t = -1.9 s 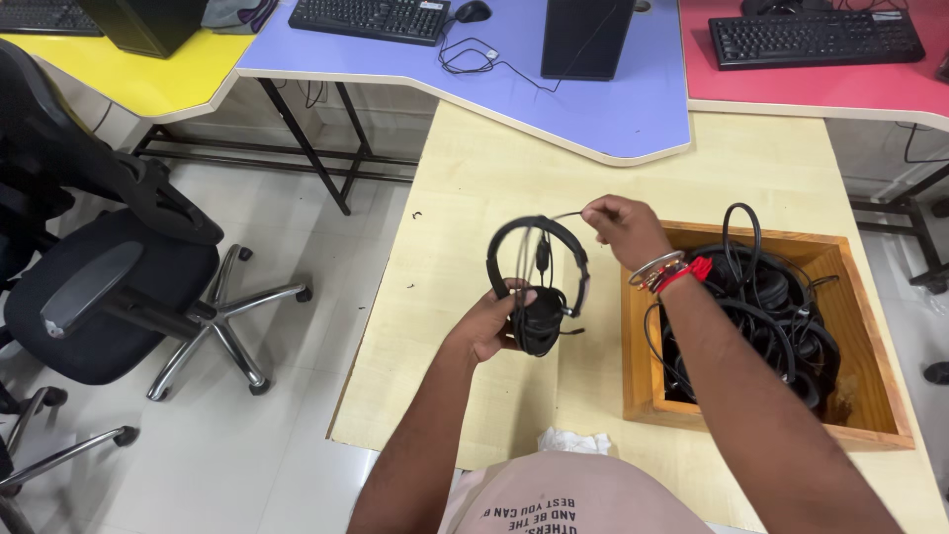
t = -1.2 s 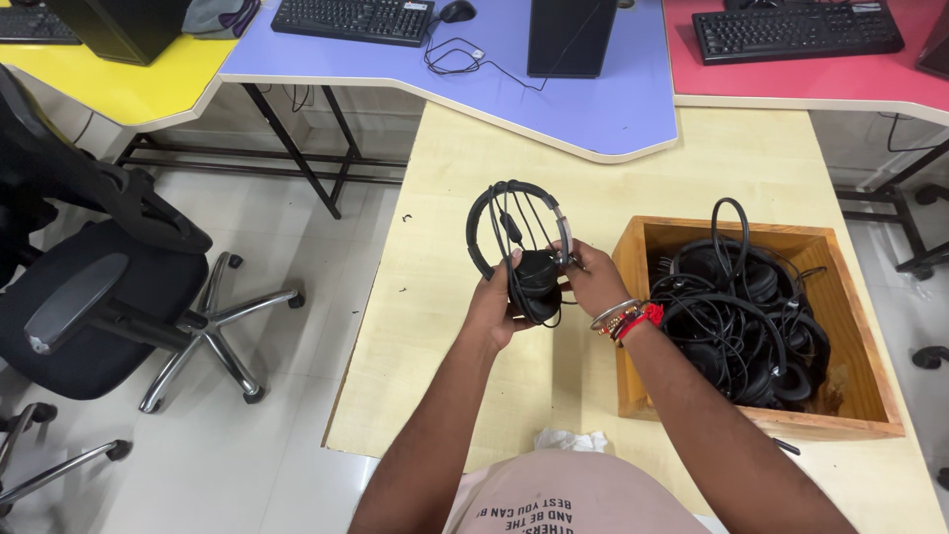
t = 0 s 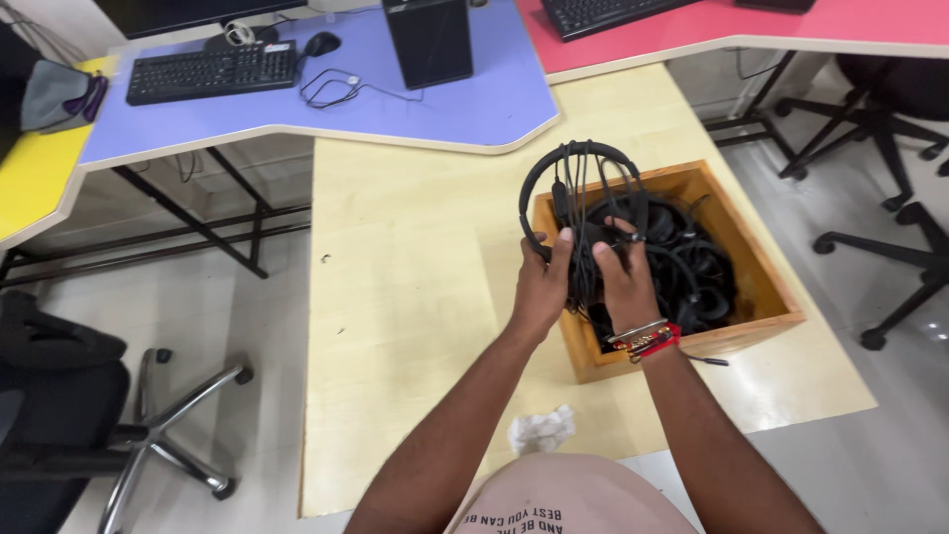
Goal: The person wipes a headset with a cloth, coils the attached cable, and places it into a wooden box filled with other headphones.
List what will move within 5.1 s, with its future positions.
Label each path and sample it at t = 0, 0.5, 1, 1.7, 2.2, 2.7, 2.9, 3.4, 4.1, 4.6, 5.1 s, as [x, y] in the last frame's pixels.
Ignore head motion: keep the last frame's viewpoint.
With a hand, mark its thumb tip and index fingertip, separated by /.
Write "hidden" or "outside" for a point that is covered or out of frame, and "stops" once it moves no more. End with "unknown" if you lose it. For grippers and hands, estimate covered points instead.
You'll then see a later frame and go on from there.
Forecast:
black headset with cable: [584, 230] [704, 209] [705, 232] [702, 225] [714, 220] stops
black headset with boom microphone: hidden hidden hidden [632, 285] [640, 277] [620, 243] [605, 242] [540, 255] [481, 267] [462, 306] [464, 313]
left hand: [566, 232]/[546, 236] [687, 199]/[659, 222] [664, 207]/[648, 206] [626, 259]/[602, 245] [648, 240]/[623, 244] [586, 176]/[587, 202] [558, 171]/[557, 200] [457, 195]/[468, 208] [475, 287]/[469, 259] [451, 325]/[444, 302] [455, 331]/[446, 308]
right hand: [600, 246]/[606, 221] [742, 200]/[724, 190] [738, 214]/[709, 225] [737, 218]/[758, 222] [660, 220]/[667, 203] [647, 219]/[643, 193] [623, 241]/[626, 210] [567, 243]/[575, 232] [510, 236]/[505, 247] [502, 340]/[514, 356] [540, 427]/[532, 418]

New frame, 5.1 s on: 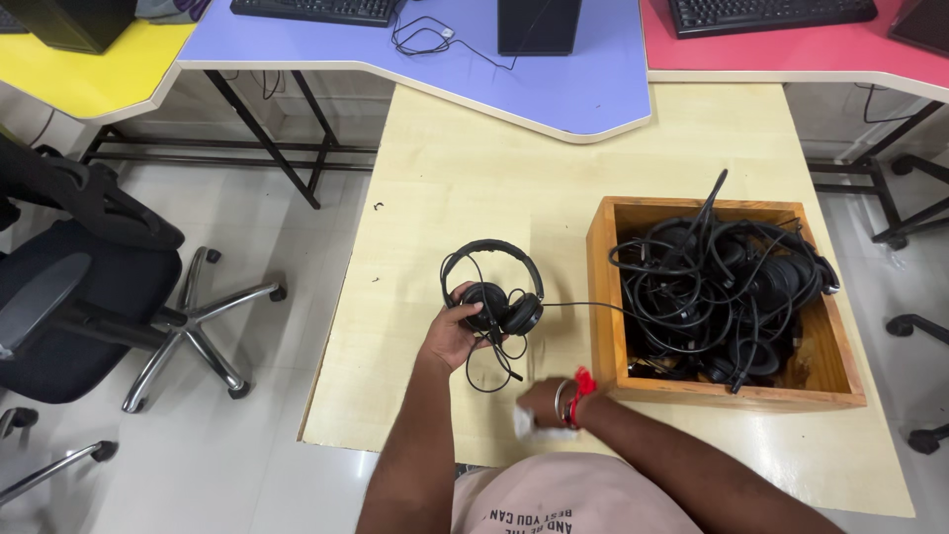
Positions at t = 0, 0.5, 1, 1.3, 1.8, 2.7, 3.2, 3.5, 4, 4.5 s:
black headset with boom microphone: [492, 292] [494, 316] [502, 305] [501, 326] [512, 320] [477, 313] [472, 307] [466, 307] stops
crumpled white cloth: [531, 421] [535, 276] [481, 327] [509, 306] [513, 270] [515, 316] [497, 302] [495, 349] [508, 338] [486, 298]
left hand: [479, 307]/[476, 282] [480, 306]/[483, 301] [462, 281]/[480, 292] [481, 300]/[486, 299] [484, 298]/[491, 287] [436, 282]/[435, 287] [493, 317]/[485, 304] [478, 307]/[477, 308] [501, 326]/[483, 310] [498, 327]/[484, 309]
right hand: [537, 424]/[531, 413] [541, 275]/[539, 264] [490, 339]/[484, 323] [525, 305]/[509, 299] [535, 283]/[519, 266] [528, 324]/[531, 318] [517, 314]/[506, 307] [514, 367]/[502, 363] [516, 337]/[516, 326] [501, 301]/[493, 302]

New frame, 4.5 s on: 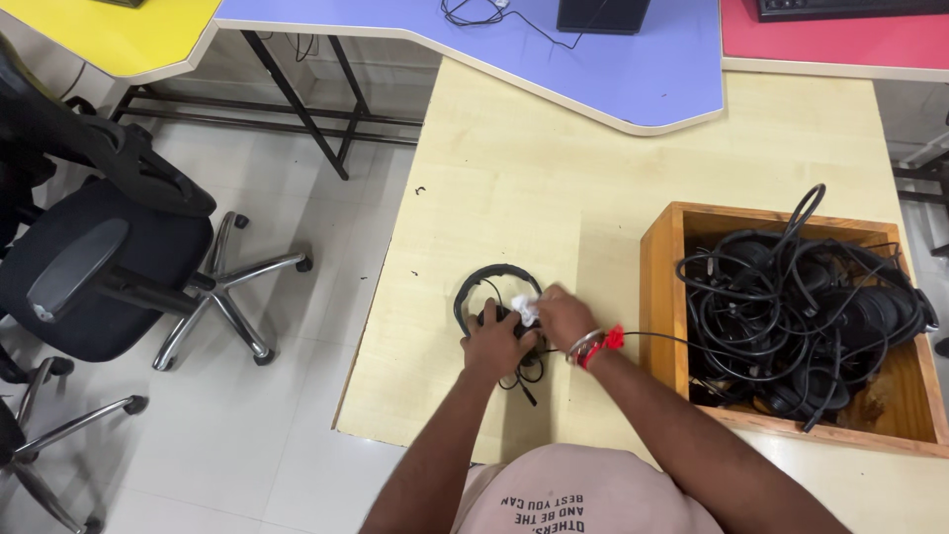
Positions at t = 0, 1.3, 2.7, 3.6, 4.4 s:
black headset with boom microphone: [500, 307] [518, 311] [527, 327] [562, 247] [535, 285]
crumpled white cloth: [526, 307] [560, 304] [597, 277] stops
left hand: [535, 336]/[519, 314] [518, 319]/[487, 281] [502, 307]/[477, 293] [518, 364]/[517, 361] [514, 295]/[525, 284]
right hand: [539, 308]/[531, 308] [577, 314]/[567, 297] [565, 320]/[580, 308] [603, 236]/[610, 230] [570, 248]/[570, 243]

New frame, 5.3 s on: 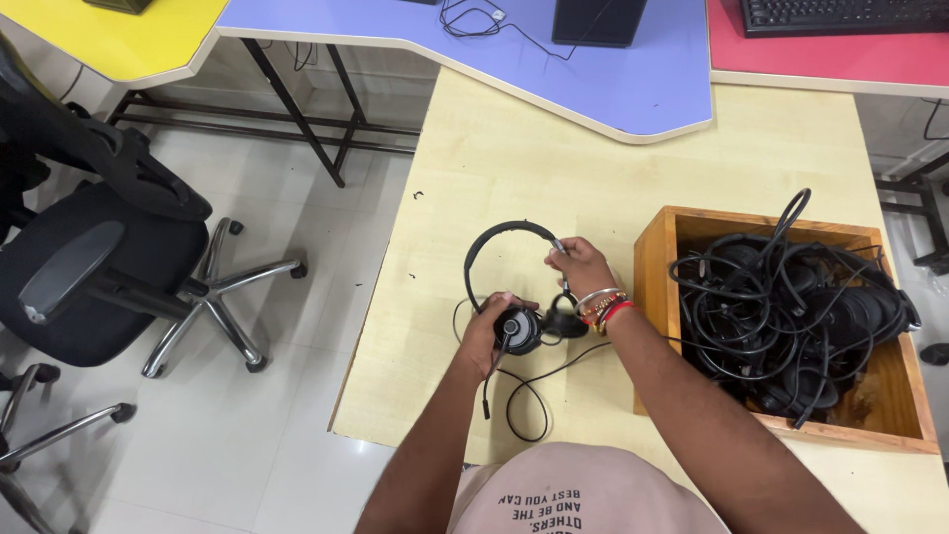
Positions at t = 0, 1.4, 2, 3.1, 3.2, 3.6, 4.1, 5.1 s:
black headset with boom microphone: [519, 288] [514, 257] [476, 246] [527, 323] [531, 329] [533, 319] [502, 272] [524, 318]
left hand: [509, 297]/[515, 304] [521, 282]/[528, 270] [497, 271]/[497, 261] [518, 345]/[527, 347] [517, 348]/[527, 350] [506, 344]/[520, 348] [495, 286]/[510, 281] [505, 333]/[517, 330]
right hand: [554, 252]/[555, 249] [531, 301]/[519, 303] [523, 345]/[517, 332] [566, 281]/[558, 275] [570, 270]/[563, 265] [556, 244]/[545, 242] [525, 335]/[526, 337] [539, 262]/[540, 263]

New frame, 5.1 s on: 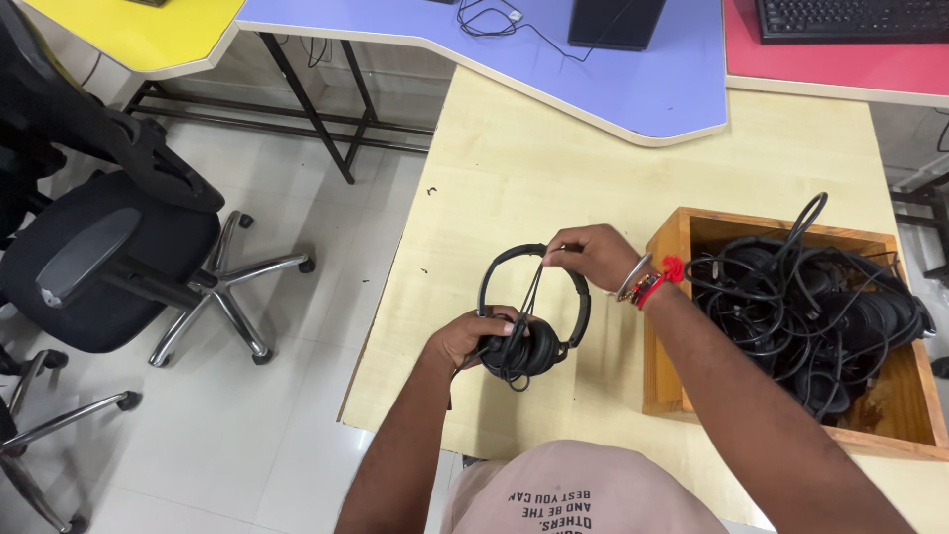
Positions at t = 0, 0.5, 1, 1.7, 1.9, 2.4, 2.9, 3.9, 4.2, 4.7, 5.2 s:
black headset with boom microphone: [529, 314] [530, 302] [522, 279] [511, 267] [464, 233] [497, 266] [511, 299] [497, 258] [489, 240] stops
left hand: [511, 328]/[522, 326] [500, 318]/[518, 318] [494, 293]/[512, 290] [484, 275]/[499, 264] [446, 249]/[460, 244] [496, 279]/[502, 272] [512, 305]/[509, 299] [479, 250]/[460, 249] [489, 239]/[448, 221] [491, 246]/[474, 219] [490, 244]/[478, 217]
right hand: [545, 259]/[547, 261] [562, 248]/[552, 255] [559, 303]/[549, 293] [545, 297]/[554, 297] [547, 300]/[556, 301] [517, 344]/[528, 341] [535, 300]/[538, 305] [509, 264]/[519, 266] [511, 244]/[521, 228] [510, 236]/[522, 227] [517, 236]/[531, 223]

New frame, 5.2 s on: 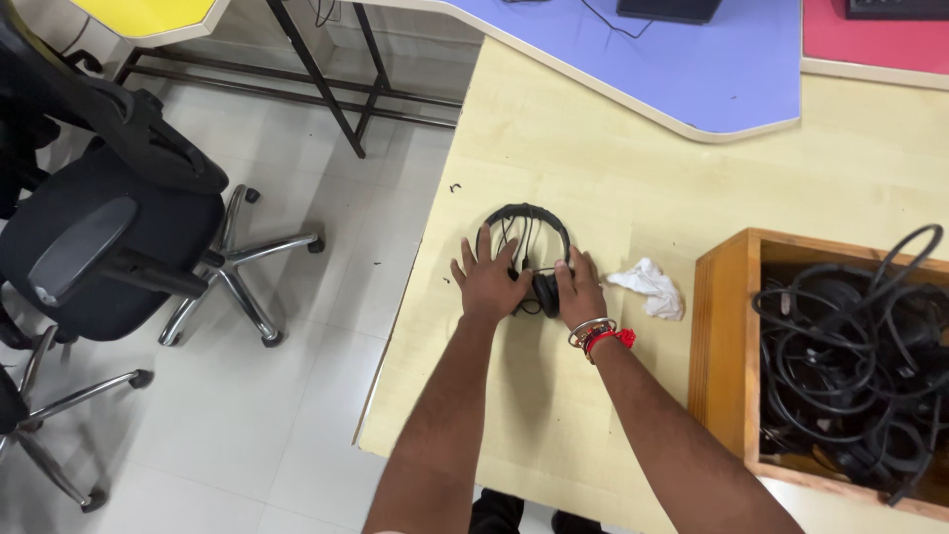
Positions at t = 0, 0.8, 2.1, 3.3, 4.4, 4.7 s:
black headset with boom microphone: [525, 263] [538, 299] stops
thick black cable: [860, 326] [860, 326] [893, 339] outside [613, 343] [591, 360]
left hand: [527, 276]/[513, 242] [784, 312]/[772, 296] [873, 384]/[882, 372] [900, 392]/[898, 375] [591, 346]/[585, 347] [602, 389]/[594, 364]
right hand: [558, 266]/[573, 248] [795, 361]/[802, 350] [884, 390]/[903, 381] outside [619, 430]/[624, 406] [597, 446]/[598, 424]

